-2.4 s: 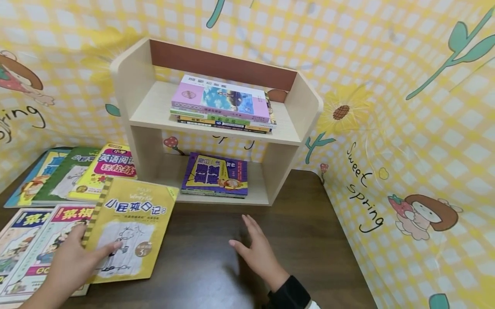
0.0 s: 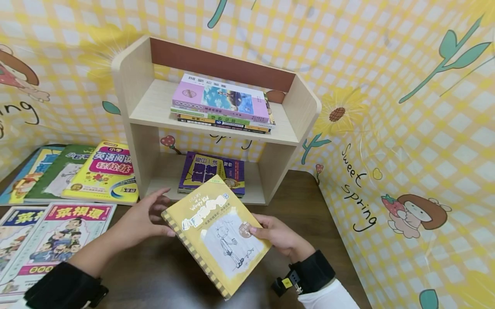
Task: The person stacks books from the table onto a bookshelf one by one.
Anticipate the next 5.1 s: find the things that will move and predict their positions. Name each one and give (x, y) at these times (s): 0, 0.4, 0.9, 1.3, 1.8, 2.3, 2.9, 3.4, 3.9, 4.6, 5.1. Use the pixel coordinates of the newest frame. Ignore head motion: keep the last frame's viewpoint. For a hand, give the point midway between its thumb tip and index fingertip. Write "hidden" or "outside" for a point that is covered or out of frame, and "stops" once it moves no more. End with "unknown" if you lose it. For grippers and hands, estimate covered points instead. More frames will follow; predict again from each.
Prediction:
yellow Wimpy Kid diary book: (217, 233) (217, 238) (217, 236) (217, 230) (211, 207) (207, 191) (207, 196) (210, 199) (211, 196) (212, 185) (213, 178)
left hand: (168, 207) (173, 217) (178, 221) (179, 219) (172, 206) (170, 197) (173, 201) (180, 201) (185, 198) (187, 191) (189, 183)
right hand: (236, 223) (237, 224) (234, 220) (238, 208) (247, 192) (233, 199) (231, 204) (230, 207) (228, 205) (229, 196) (229, 190)

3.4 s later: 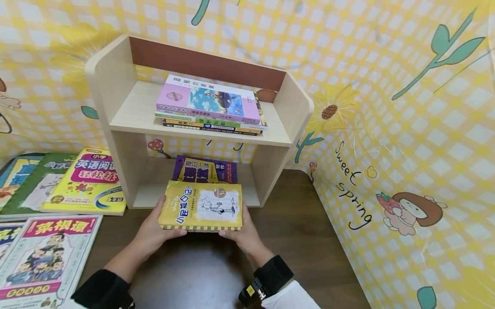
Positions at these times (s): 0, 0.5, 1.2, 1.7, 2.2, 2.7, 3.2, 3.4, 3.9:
yellow Wimpy Kid diary book: (202, 205) (203, 201) (203, 188) (204, 180) (205, 175) stops
left hand: (170, 209) (176, 205) (178, 196) (180, 189) (180, 184) (180, 182) (181, 182) (181, 181) (170, 189)
right hand: (224, 212) (221, 210) (222, 199) (222, 193) (223, 188) (221, 184) (222, 184) (221, 184) (223, 195)

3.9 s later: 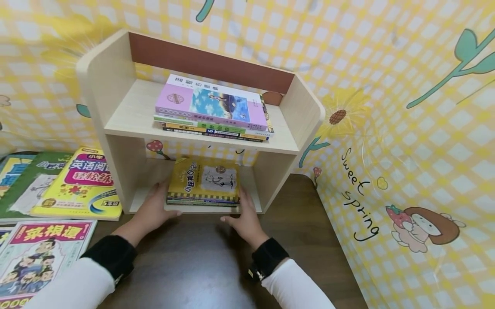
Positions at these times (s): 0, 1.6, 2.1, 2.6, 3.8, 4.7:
white comic book with pink title banner: (34, 267) (33, 272) (38, 271) (43, 271) (193, 224) (205, 234)
left hand: (169, 194) outside unknown

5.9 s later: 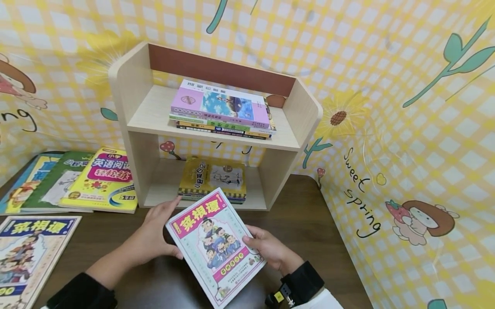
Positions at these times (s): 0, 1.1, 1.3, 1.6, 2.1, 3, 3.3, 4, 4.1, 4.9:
white comic book with pink title banner: (217, 245) (213, 236) (211, 228) (211, 218) (207, 201) (206, 200) (207, 202) (210, 200) (210, 198) (212, 186)
left hand: (178, 221) (177, 227) (174, 224) (174, 220) (171, 208) (174, 205) (175, 208) (185, 204) (185, 203) (190, 192)
right hand: (231, 230) (235, 213) (239, 205) (249, 195) (242, 196) (231, 208) (230, 209) (228, 206) (227, 206) (229, 198)

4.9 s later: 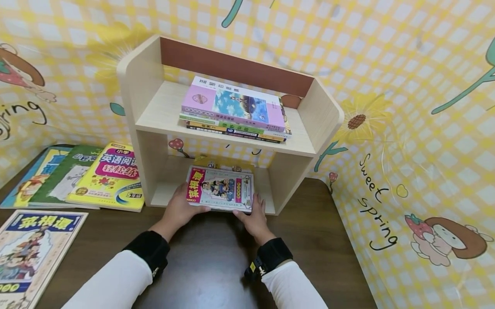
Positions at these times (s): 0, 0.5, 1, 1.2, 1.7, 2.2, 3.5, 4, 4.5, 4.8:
white comic book with pink title banner: (220, 188) (223, 180) (223, 176) (224, 175) (223, 176) (226, 181) stops
cream comic book with blue title banner: (26, 252) (26, 252) (26, 252) (26, 252) (26, 252) (26, 252) hidden hidden (34, 250) (76, 249)
left hand: (198, 193) (201, 186) (202, 181) (203, 180) (192, 184) (140, 207) unknown
right hand: (237, 201) (237, 194) (235, 188) (235, 186) (241, 192) (235, 221) unknown

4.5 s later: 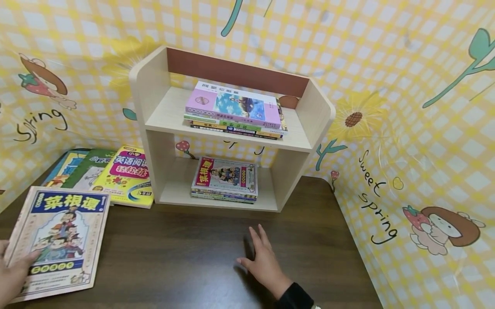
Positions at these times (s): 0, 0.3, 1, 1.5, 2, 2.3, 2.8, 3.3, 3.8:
cream comic book with blue title banner: (57, 240) (93, 238) (180, 232) (214, 217) (217, 215) (218, 219) (218, 239) (227, 247) (229, 240)
left hand: (24, 248) (59, 244) (154, 233) (190, 218) (193, 217) (193, 221) (180, 216) (190, 225) (194, 224)
right hand: (237, 241) (238, 240) (230, 228) (232, 220) (234, 221) (236, 223) (239, 233) (248, 233) (248, 223)

